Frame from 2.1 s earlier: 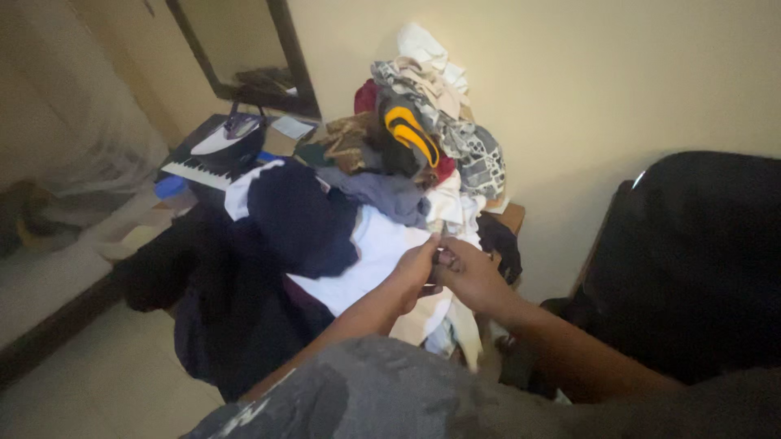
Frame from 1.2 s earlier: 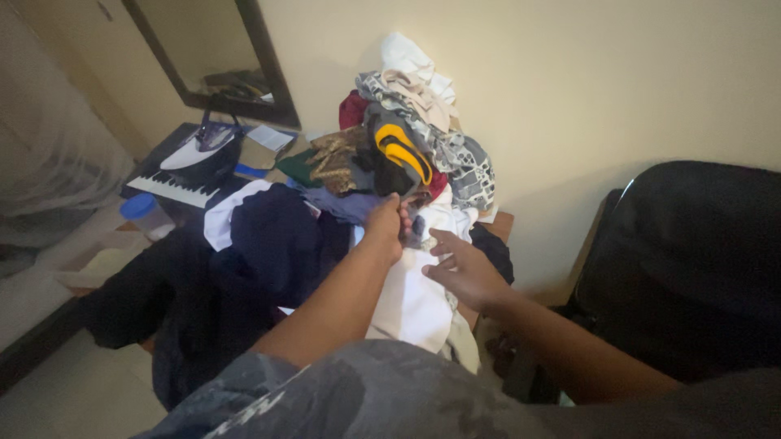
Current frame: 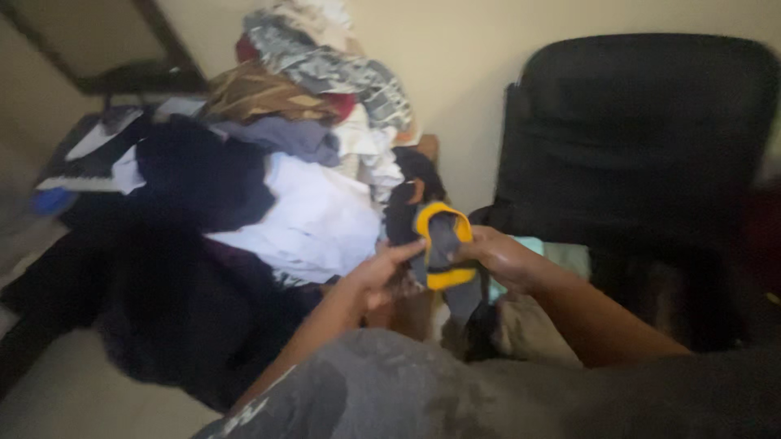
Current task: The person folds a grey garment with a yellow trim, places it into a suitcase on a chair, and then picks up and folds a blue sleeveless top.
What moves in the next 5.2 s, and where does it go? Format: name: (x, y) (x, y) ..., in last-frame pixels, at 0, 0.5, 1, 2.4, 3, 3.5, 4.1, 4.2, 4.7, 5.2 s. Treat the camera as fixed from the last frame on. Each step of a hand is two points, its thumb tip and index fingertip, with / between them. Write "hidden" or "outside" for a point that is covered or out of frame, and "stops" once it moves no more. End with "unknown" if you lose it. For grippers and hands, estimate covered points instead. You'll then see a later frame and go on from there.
grey shirt with yellow trim: (444, 254) (578, 413) outside hidden hidden hidden hidden hidden hidden hidden
left hand: (424, 240)/(437, 249) (555, 316)/(564, 344) outside outside unknown
right hand: (453, 256)/(439, 249) (559, 349)/(556, 336) outside unknown

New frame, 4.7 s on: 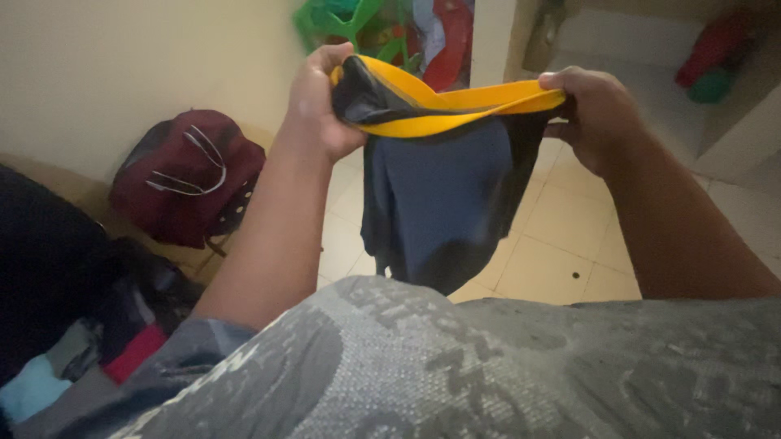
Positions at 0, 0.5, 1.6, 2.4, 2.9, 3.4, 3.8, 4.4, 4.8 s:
grey shirt with yellow trim: (439, 180) (491, 138) (467, 101) (475, 57) (472, 69) (485, 60) (448, 62) (454, 118) (471, 111)
left hand: (344, 46)/(368, 56) (381, 50)/(381, 41) (448, 32)/(436, 37) outside/(485, 6) (414, 13)/(442, 22) (481, 29)/(482, 16) (382, 122)/(378, 128) (439, 47)/(429, 52) (453, 96)/(438, 76)
right hand: (557, 81)/(547, 86) (584, 29)/(576, 43) (444, 60)/(437, 60) (451, 21)/(439, 28) outside (479, 30)/(469, 37) outside (439, 91)/(424, 95) (431, 105)/(416, 112)

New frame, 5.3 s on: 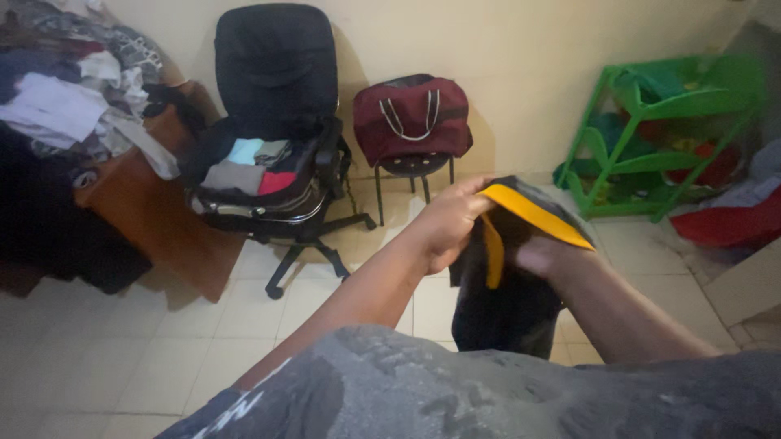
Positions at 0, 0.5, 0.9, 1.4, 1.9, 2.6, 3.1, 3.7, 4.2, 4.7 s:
grey shirt with yellow trim: (510, 274) (493, 267) (497, 241) (430, 257) (415, 309) (291, 333) outside (193, 408) (219, 313) (206, 288)
left hand: (497, 204)/(517, 185) (501, 231)/(490, 216) (477, 181)/(496, 187) (332, 274)/(357, 261) (404, 304)/(393, 292) (243, 387)/(255, 389) (124, 391)/(148, 367) outside/(1, 406) (172, 256)/(213, 251) (144, 252)/(157, 235)
right hand: (493, 238)/(478, 233) (472, 238)/(453, 234) (442, 239)/(422, 239) (496, 122)/(492, 123) (409, 268)/(401, 267) (264, 200)/(267, 206) (233, 426)/(222, 392) (264, 265)/(272, 270) (197, 337)/(179, 341) (177, 285)/(170, 290)

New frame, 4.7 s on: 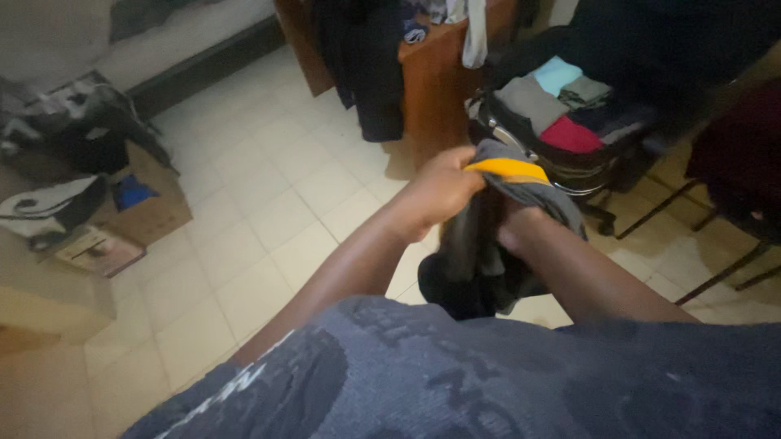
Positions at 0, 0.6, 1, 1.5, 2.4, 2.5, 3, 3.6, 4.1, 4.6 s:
grey shirt with yellow trim: (488, 238) (461, 163) (481, 149) (428, 148) (442, 230) (453, 241) (456, 272) (431, 236) (438, 169) (448, 173)
left hand: (480, 179)/(496, 166) (451, 99)/(467, 111) (465, 69)/(485, 84) (379, 124)/(407, 142) (503, 131)/(513, 137) (490, 156)/(508, 157) (431, 191)/(429, 176) (396, 139)/(401, 135) (419, 41)/(425, 39) (419, 1)/(434, 22)
right hand: (464, 208)/(453, 205) (451, 142)/(444, 146) (447, 143)/(439, 151) (497, 78)/(482, 89) (459, 207)/(478, 199) (503, 217)/(509, 212) (603, 230)/(593, 221) (566, 194)/(575, 181) (610, 122)/(595, 115) (579, 143)/(590, 120)

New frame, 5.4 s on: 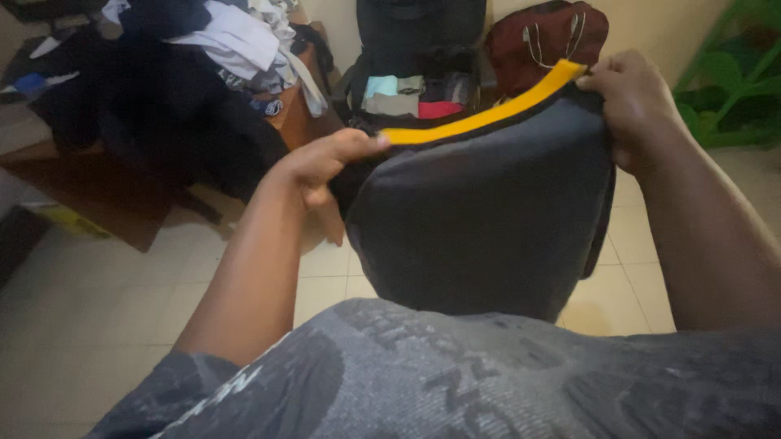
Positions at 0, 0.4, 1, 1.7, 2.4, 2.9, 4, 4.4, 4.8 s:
grey shirt with yellow trim: (478, 207) (473, 213) (493, 174) (474, 204) (479, 165) (512, 154) (529, 150) stops
left hand: (388, 140)/(381, 153) (393, 150)/(394, 145) (392, 104)/(376, 112) (460, 104)/(476, 113) (466, 48)/(478, 58) (476, 28)/(477, 33) (451, 54)/(454, 46) (485, 97)/(458, 64) (434, 92)/(439, 69)
right hand: (588, 73)/(592, 70) (611, 76)/(607, 79) (657, 50)/(639, 58) (493, 113)/(490, 106) (487, 134)/(503, 77) (553, 75)/(551, 44) (673, 54)/(670, 23) (684, 44)/(685, 19) (680, 41)/(664, 21)

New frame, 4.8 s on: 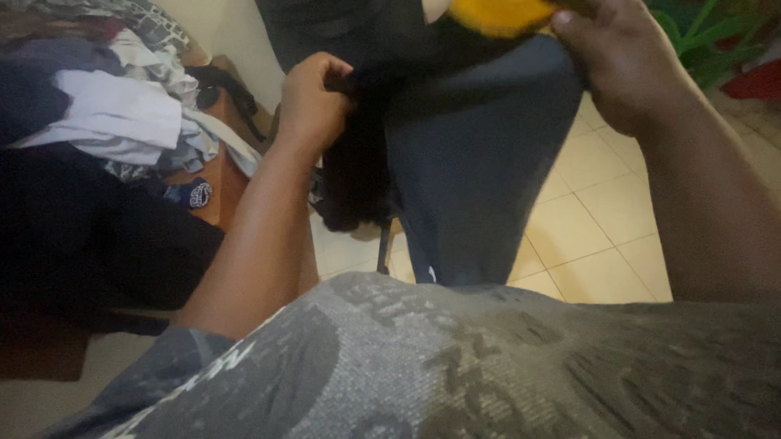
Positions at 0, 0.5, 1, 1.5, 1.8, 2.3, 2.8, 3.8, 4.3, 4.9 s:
grey shirt with yellow trim: (451, 146) (445, 155) (462, 150) (483, 183) (500, 177) (480, 172) (481, 152) (462, 150) (474, 172) (482, 177)
left hand: (344, 101)/(343, 76) (337, 96)/(346, 81) (339, 86)/(352, 84) (400, 126)/(419, 152) (413, 133)/(439, 149) (436, 109)/(461, 119) (486, 68)/(498, 54) (436, 12)/(453, 10) (451, 99)/(471, 94) (486, 105)/(497, 86)
right hand: (557, 20)/(541, 1) (531, 78)/(529, 36) (556, 38)/(549, 7) (547, 62)/(531, 71) (538, 68)/(529, 70) (510, 74)/(501, 60) (520, 25)/(493, 5) (500, 155)/(466, 154) (528, 76)/(498, 83) (542, 68)/(507, 73)

